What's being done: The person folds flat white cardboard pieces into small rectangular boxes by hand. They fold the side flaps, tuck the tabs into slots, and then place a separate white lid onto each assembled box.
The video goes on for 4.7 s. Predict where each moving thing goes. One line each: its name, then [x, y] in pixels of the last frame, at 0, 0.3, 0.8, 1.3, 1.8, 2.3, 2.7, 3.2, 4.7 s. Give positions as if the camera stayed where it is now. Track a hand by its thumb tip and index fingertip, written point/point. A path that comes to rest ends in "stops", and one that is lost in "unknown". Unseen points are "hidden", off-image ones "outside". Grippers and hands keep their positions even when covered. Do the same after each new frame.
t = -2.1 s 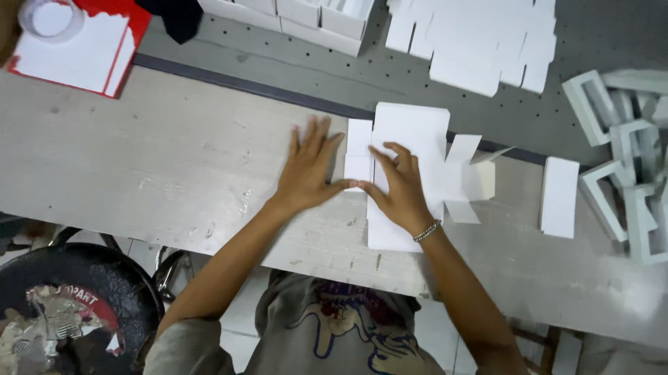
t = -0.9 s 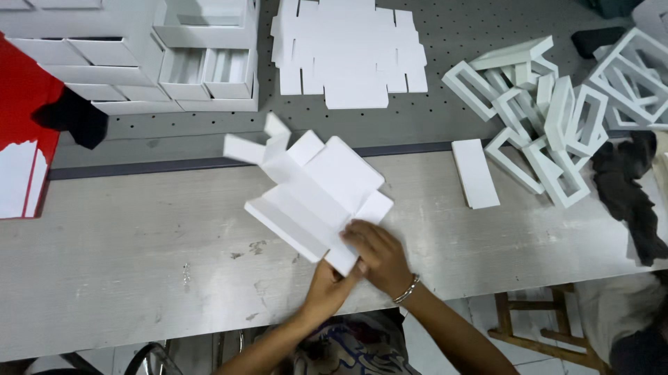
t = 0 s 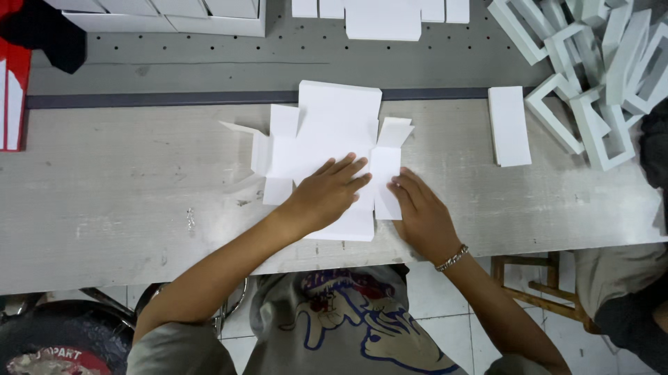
white cardboard folding box: [332, 161] [333, 161] [333, 162] [329, 165] [329, 159] [332, 154] [338, 150] [341, 135] [335, 129]
left hand: [354, 198]/[368, 180] [353, 196]/[367, 180] [350, 202]/[375, 187] [321, 199]/[322, 152] [261, 208]/[271, 189] [279, 185]/[295, 170] [299, 168]/[295, 169] [316, 154]/[310, 146] [322, 147]/[323, 141]
right hand: [400, 203]/[388, 185] [394, 194]/[391, 186] [385, 166]/[396, 158] [398, 195]/[452, 151] [387, 183]/[390, 177] [384, 177]/[373, 173] [368, 156]/[367, 147] [366, 139]/[367, 134] [360, 141]/[355, 135]

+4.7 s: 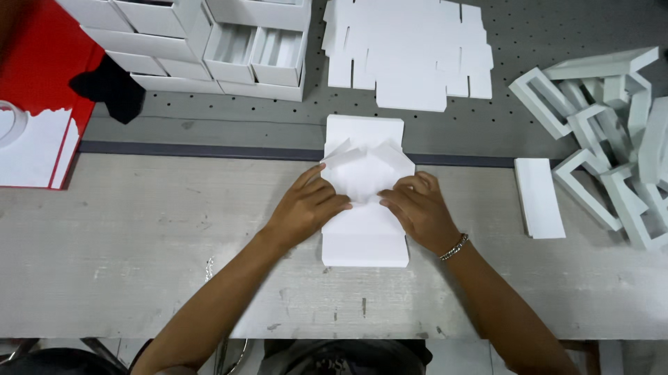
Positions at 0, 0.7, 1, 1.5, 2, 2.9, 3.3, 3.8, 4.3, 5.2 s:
white cardboard folding box: [364, 190] [362, 186] [363, 185] [364, 184] [363, 178] [366, 170] [363, 179] [366, 183] [363, 187] [362, 188]
left hand: [349, 205]/[350, 199] [344, 202]/[344, 203] [343, 201]/[348, 201] [319, 217]/[349, 203] [313, 221]/[346, 202] [330, 206]/[330, 172] [319, 209]/[344, 198] [342, 205]/[353, 201] [338, 201]/[346, 202] [328, 214]/[343, 208]
right hand: [386, 202]/[381, 195] [380, 202]/[380, 201] [379, 201]/[379, 201] [398, 263]/[380, 198] [398, 223]/[380, 206] [393, 205]/[396, 189] [399, 212]/[394, 190] [388, 204]/[380, 194] [384, 204]/[381, 203] [392, 272]/[379, 202]

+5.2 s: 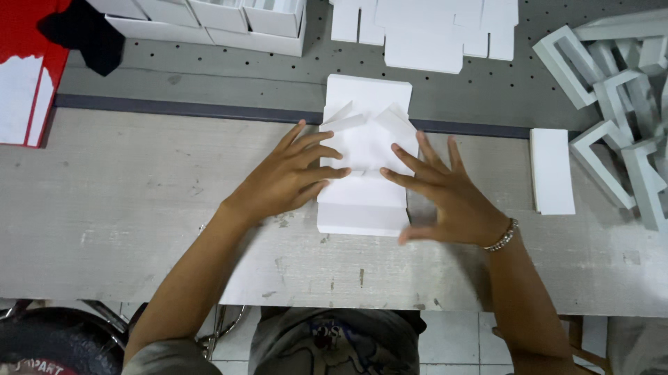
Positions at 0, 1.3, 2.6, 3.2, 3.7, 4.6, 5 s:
white cardboard folding box: [365, 156] [370, 143] [368, 139] [377, 158] [382, 178] [376, 170] [372, 162]
left hand: [327, 184]/[344, 178] [325, 178]/[336, 150] [335, 173]/[335, 174] [364, 202]/[360, 196] [368, 224]/[358, 217] [360, 215]/[360, 205] [335, 209]/[336, 191]
right hand: [393, 247]/[382, 173] [395, 173]/[402, 171] [375, 185]/[384, 181] [385, 225]/[388, 189] [408, 224]/[397, 211] [386, 240]/[382, 228] [401, 206]/[396, 202]

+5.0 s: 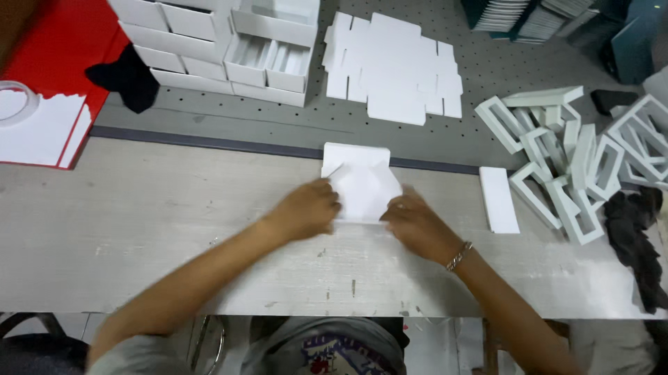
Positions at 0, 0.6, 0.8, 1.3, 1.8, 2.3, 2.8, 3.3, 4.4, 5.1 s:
white cardboard folding box: [362, 190] [356, 193] [356, 194] [366, 190] [363, 189] [362, 183] [370, 196] [366, 214] [356, 213] [356, 213]
left hand: [331, 230]/[332, 214] [330, 219]/[331, 219] [331, 221]/[334, 227] [365, 264]/[356, 236] [375, 266]/[355, 237] [368, 258]/[358, 228] [351, 237]/[353, 230] [352, 259]/[353, 245] [338, 210]/[341, 207] [338, 211]/[336, 211]
right hand: [386, 226]/[382, 223] [348, 243]/[354, 239] [353, 246]/[357, 240] [360, 241]/[368, 233] [358, 241]/[363, 232] [359, 237]/[362, 229] [373, 244]/[378, 222] [381, 247]/[386, 231] [373, 214]/[373, 212] [370, 214]/[370, 214]

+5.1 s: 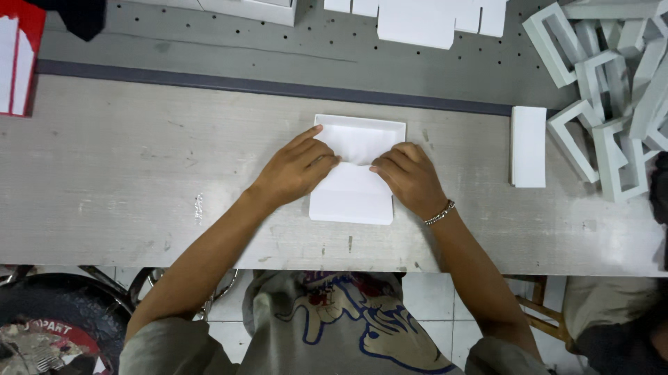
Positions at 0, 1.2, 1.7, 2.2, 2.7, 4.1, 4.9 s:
white cardboard folding box: [356, 165] [356, 165] [359, 143] [359, 142] [362, 140] [354, 165] [362, 155]
left hand: [335, 163]/[333, 163] [304, 181]/[345, 162] [314, 173]/[336, 165] [325, 162]/[329, 130] [336, 165]/[329, 150] [343, 194]/[342, 184] [352, 182]/[348, 174]
right hand: [373, 166]/[373, 165] [397, 237]/[367, 167] [386, 172]/[372, 167] [385, 151]/[407, 134] [370, 166]/[379, 159] [374, 197]/[370, 194] [390, 206]/[378, 198]

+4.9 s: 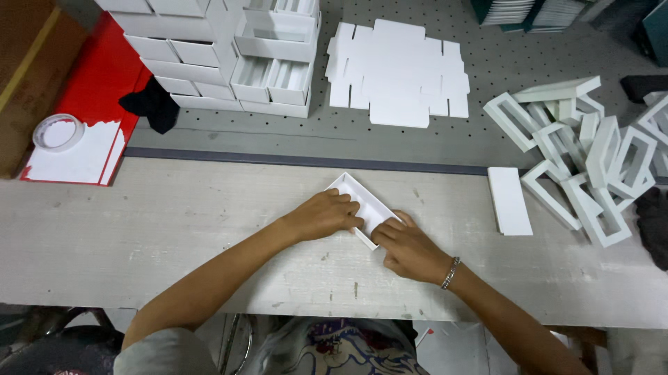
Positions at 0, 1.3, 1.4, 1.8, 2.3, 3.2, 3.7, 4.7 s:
white cardboard folding box: [361, 210] [360, 211] [360, 212] [358, 211] [355, 213] [352, 217] [350, 218] [341, 224]
left hand: [353, 232]/[350, 226] [328, 253]/[336, 234] [338, 242]/[336, 235] [328, 235]/[340, 238] [335, 265]/[343, 243] [357, 272]/[342, 246] [353, 272]/[339, 243] [328, 244]/[321, 212]
right hand: [388, 254]/[377, 247] [341, 256]/[349, 245] [340, 254]/[350, 245] [344, 250]/[352, 243] [342, 250]/[351, 244] [342, 257]/[350, 247] [339, 259]/[347, 247] [517, 222]/[537, 223]

